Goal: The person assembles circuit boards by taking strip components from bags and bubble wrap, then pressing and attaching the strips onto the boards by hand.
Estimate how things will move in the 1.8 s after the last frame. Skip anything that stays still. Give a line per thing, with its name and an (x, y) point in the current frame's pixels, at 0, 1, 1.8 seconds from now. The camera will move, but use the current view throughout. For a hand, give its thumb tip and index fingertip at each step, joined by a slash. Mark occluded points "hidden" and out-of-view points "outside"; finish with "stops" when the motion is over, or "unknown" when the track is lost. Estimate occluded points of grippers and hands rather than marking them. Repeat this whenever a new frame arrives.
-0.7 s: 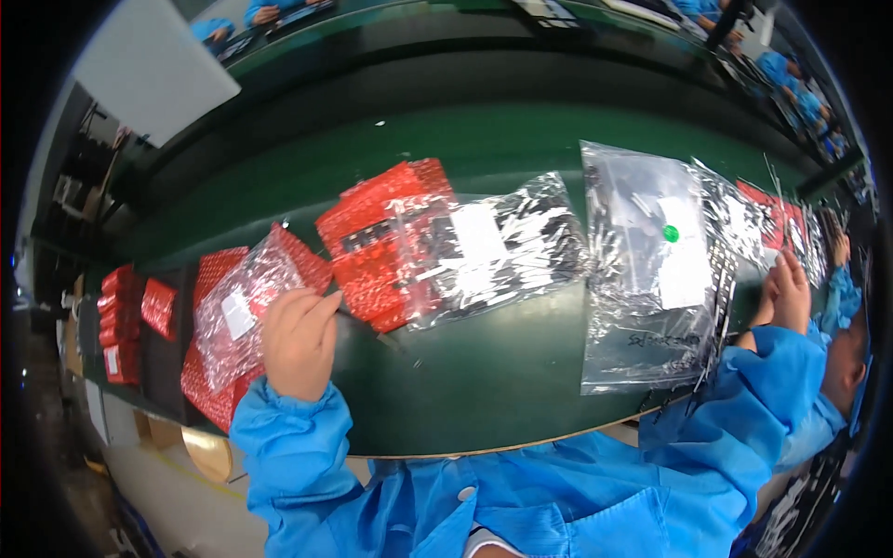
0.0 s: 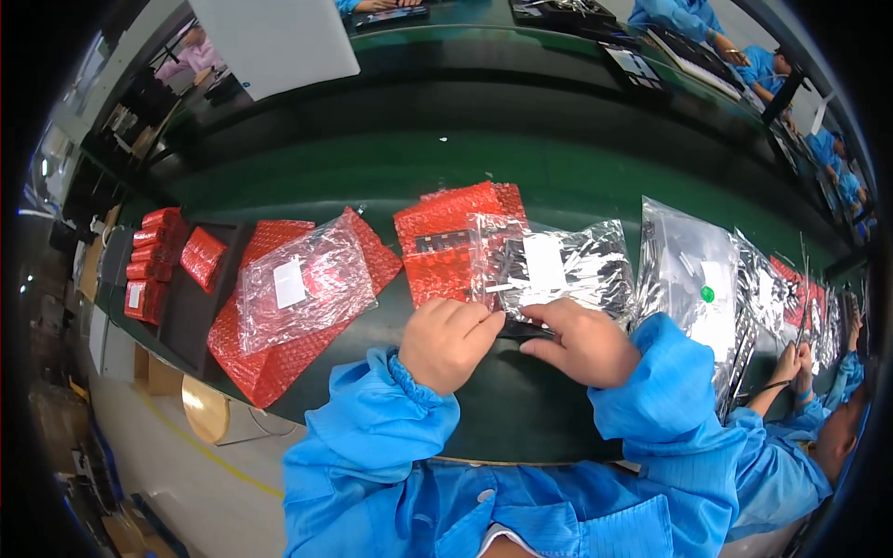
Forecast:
black circuit board panel: (446, 241) (436, 238) (489, 394)
thin black strip: (522, 331) (546, 297) (550, 330)
left hand: (486, 331)/(499, 318) (421, 231)/(416, 221) (447, 385)/(440, 373)
right hand: (532, 345)/(530, 312) (552, 314)/(554, 306) (554, 346)/(554, 337)

